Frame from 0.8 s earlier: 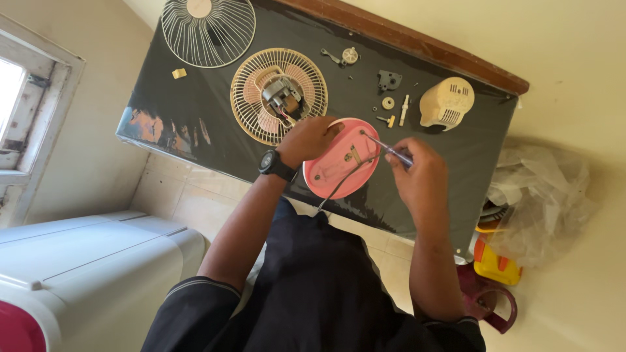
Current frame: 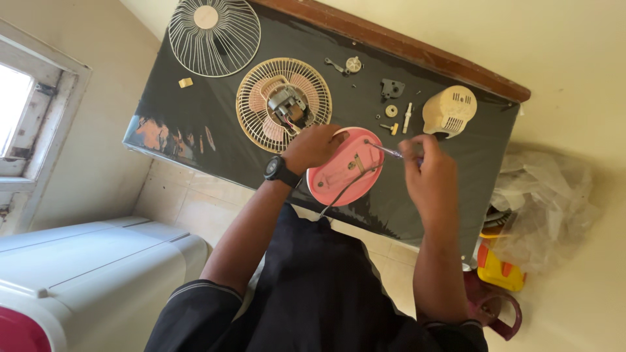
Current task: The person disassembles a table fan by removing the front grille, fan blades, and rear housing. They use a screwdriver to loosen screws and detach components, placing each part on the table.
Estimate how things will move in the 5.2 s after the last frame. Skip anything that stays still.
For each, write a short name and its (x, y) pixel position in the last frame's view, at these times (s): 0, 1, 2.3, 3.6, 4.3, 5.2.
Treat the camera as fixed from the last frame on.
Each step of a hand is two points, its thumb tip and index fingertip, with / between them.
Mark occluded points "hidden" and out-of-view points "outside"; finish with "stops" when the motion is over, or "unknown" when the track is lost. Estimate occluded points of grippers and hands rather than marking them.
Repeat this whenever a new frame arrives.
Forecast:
purple-handled screwdriver: (391, 152) (393, 157) (370, 135) (399, 166) (408, 187) (405, 193)
right hand: (400, 146)/(412, 138) (392, 157)/(409, 131) (363, 139)/(371, 141) (395, 174)/(400, 172) (410, 195)/(414, 186) (403, 193)/(406, 186)

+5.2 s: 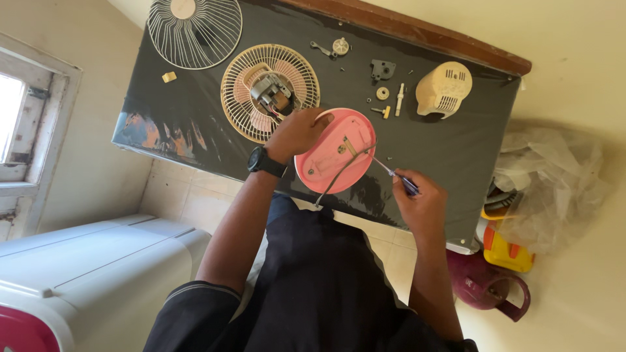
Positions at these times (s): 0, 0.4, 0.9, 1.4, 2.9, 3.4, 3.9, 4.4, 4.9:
purple-handled screwdriver: (398, 177) (394, 172) (392, 175) (394, 175) (392, 173) (394, 175) (378, 151) (368, 152) (383, 156)
right hand: (396, 177)/(399, 170) (388, 169)/(397, 175) (388, 175)/(396, 161) (387, 172)/(401, 156) (385, 174)/(401, 163) (398, 186)/(404, 184) (362, 155)/(372, 153) (364, 155)/(369, 152) (377, 159)/(384, 157)

